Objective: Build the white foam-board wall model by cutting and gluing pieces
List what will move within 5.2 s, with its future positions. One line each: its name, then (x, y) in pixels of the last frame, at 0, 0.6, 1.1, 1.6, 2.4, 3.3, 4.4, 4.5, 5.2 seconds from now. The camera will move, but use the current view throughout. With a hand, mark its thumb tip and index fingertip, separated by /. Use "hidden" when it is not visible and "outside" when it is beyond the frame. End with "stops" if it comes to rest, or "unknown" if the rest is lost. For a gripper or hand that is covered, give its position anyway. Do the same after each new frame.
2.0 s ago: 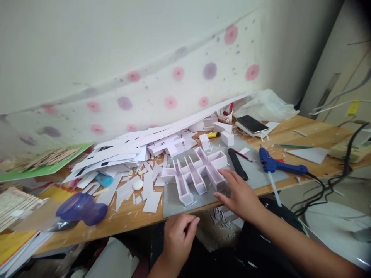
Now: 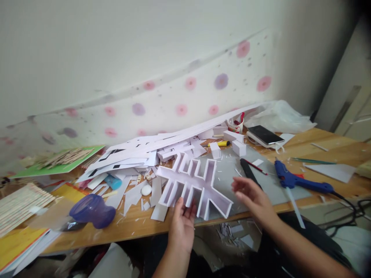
white foam-board wall model: (193, 184) (199, 175) (200, 182) stops
left hand: (182, 198)/(181, 196) (199, 206)/(199, 203) (208, 223)/(207, 231) (215, 217)/(217, 217) (207, 206)/(206, 208) (201, 204)/(206, 210) (200, 206)/(205, 214) (200, 206)/(204, 213) (196, 203)/(199, 205)
right hand: (234, 191)/(232, 178) (233, 190)/(230, 171) (235, 193)/(232, 174) (220, 212)/(223, 215) (229, 242)/(208, 204) (241, 254)/(205, 204) (243, 253)/(204, 206) (244, 251)/(204, 206) (246, 233)/(205, 208)

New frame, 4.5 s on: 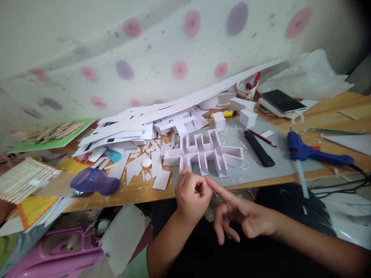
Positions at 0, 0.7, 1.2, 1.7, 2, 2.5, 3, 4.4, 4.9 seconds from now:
left hand: (200, 181)/(205, 188) (196, 177)/(199, 180) (202, 181)/(206, 185) (196, 179)/(198, 183) (204, 184)/(206, 182) (209, 186)/(209, 190) (207, 191)/(209, 198) (203, 189)/(204, 194) (206, 189)/(207, 189)
right hand: (251, 231)/(205, 181) (255, 213)/(206, 182) (253, 222)/(206, 182) (256, 224)/(207, 185) (261, 211)/(210, 182) (253, 237)/(210, 184) (260, 210)/(207, 191) (252, 216)/(206, 193) (255, 210)/(209, 191)

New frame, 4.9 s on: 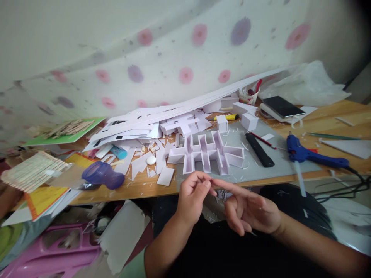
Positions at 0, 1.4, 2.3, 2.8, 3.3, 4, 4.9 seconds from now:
left hand: (209, 181)/(210, 182) (234, 219)/(229, 219) (226, 211)/(225, 217) (228, 212)/(229, 222) (224, 210)/(226, 218) (220, 209)/(224, 209) (213, 206)/(216, 212)
right hand: (254, 197)/(212, 183) (234, 222)/(237, 224) (226, 208)/(230, 219) (232, 210)/(235, 225) (229, 207)/(236, 226) (224, 203)/(228, 221) (221, 208)/(227, 226)

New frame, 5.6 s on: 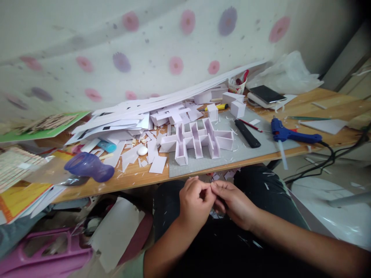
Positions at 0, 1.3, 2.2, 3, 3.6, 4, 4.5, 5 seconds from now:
left hand: (207, 186)/(212, 192) (203, 188)/(208, 200) (220, 195)/(217, 195) (215, 192)/(214, 196) (214, 191)/(214, 196) (213, 191)/(215, 197) (214, 189)/(214, 191) (209, 191)/(214, 196)
right hand: (211, 182)/(217, 199) (208, 185)/(215, 200) (220, 185)/(224, 212) (217, 188)/(223, 200) (217, 188)/(223, 200) (217, 187)/(224, 200) (217, 185)/(225, 199) (213, 185)/(223, 200)

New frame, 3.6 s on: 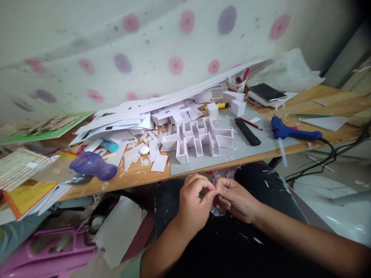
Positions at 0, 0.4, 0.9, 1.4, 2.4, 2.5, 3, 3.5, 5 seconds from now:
left hand: (214, 188)/(214, 192) (213, 187)/(215, 193) (214, 186)/(214, 187) (209, 188)/(214, 192) (214, 185)/(214, 190) (214, 186)/(214, 191) (213, 185)/(213, 187) (211, 188)/(213, 194) (184, 177)/(186, 181)
right hand: (217, 184)/(223, 196) (217, 184)/(224, 196) (217, 182)/(225, 195) (213, 182)/(223, 197) (216, 181)/(221, 197) (216, 181)/(221, 196) (215, 180)/(221, 197) (216, 179)/(221, 195) (207, 184)/(216, 192)

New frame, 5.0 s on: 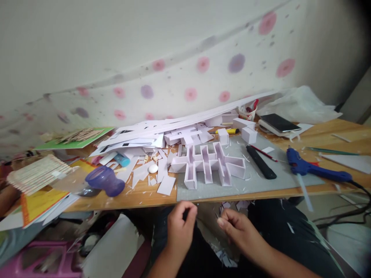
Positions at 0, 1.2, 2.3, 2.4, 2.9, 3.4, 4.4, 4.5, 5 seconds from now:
small rectangular foam-board piece: (166, 185) (222, 192) (221, 179) (221, 179) (221, 178) (221, 177) (217, 178) (216, 178) (216, 182)
black utility knife: (261, 162) (261, 162) (261, 162) (261, 162) (261, 162) (260, 157) (248, 205) (247, 205) (247, 209)
left hand: (192, 206)/(194, 210) (213, 199)/(214, 186) (210, 182)/(211, 181) (210, 182)/(211, 181) (213, 181)/(213, 179) (213, 180)/(211, 178) (213, 181)/(212, 180) (213, 181)/(212, 180) (213, 184)/(213, 184)
right hand: (218, 218)/(227, 230) (229, 196)/(226, 194) (237, 183)/(231, 177) (237, 183)/(231, 177) (236, 185)/(230, 178) (256, 160)/(256, 154) (249, 203)/(238, 184) (248, 203)/(237, 184) (248, 208)/(236, 184)

